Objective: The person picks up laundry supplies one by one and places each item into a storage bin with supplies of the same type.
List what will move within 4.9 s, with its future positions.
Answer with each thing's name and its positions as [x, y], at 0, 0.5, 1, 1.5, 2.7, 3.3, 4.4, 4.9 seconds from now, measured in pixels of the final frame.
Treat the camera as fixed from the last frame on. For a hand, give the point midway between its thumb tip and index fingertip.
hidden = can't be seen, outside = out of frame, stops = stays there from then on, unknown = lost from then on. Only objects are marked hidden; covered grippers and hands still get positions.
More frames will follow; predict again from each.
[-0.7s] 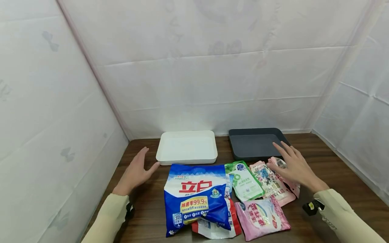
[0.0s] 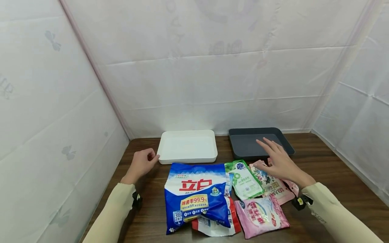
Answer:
left hand: [151, 159] [152, 155] [155, 150] [159, 148] [163, 149] stops
right hand: [252, 154] [239, 158] [226, 162] [213, 170] [193, 192] [190, 203] stops

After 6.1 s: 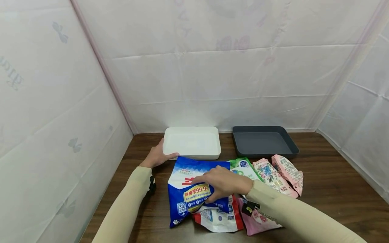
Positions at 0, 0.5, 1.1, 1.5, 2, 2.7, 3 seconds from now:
blue laundry detergent bag: [199, 188] [199, 189] [200, 190] [200, 189] [201, 186] [203, 182] [203, 180]
right hand: [193, 194] [193, 193] [195, 194] [196, 193] [199, 189] [200, 185] [201, 183]

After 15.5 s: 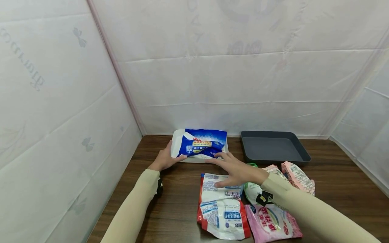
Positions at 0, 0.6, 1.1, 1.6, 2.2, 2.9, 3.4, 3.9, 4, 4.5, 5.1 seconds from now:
right hand: [205, 174] [209, 185] [212, 192] [212, 198] [212, 203] [213, 204] unknown

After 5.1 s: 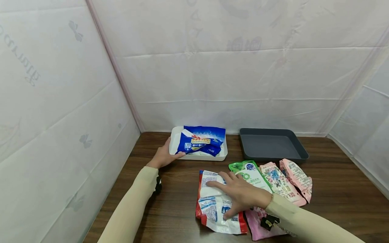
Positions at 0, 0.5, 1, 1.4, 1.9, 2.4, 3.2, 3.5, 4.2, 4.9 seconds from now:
red and white detergent bag: [220, 201] [220, 200] [219, 199] [219, 197] [218, 196] [218, 193] stops
right hand: [208, 200] [208, 200] [209, 198] [209, 196] [208, 194] [209, 192] [210, 189] stops

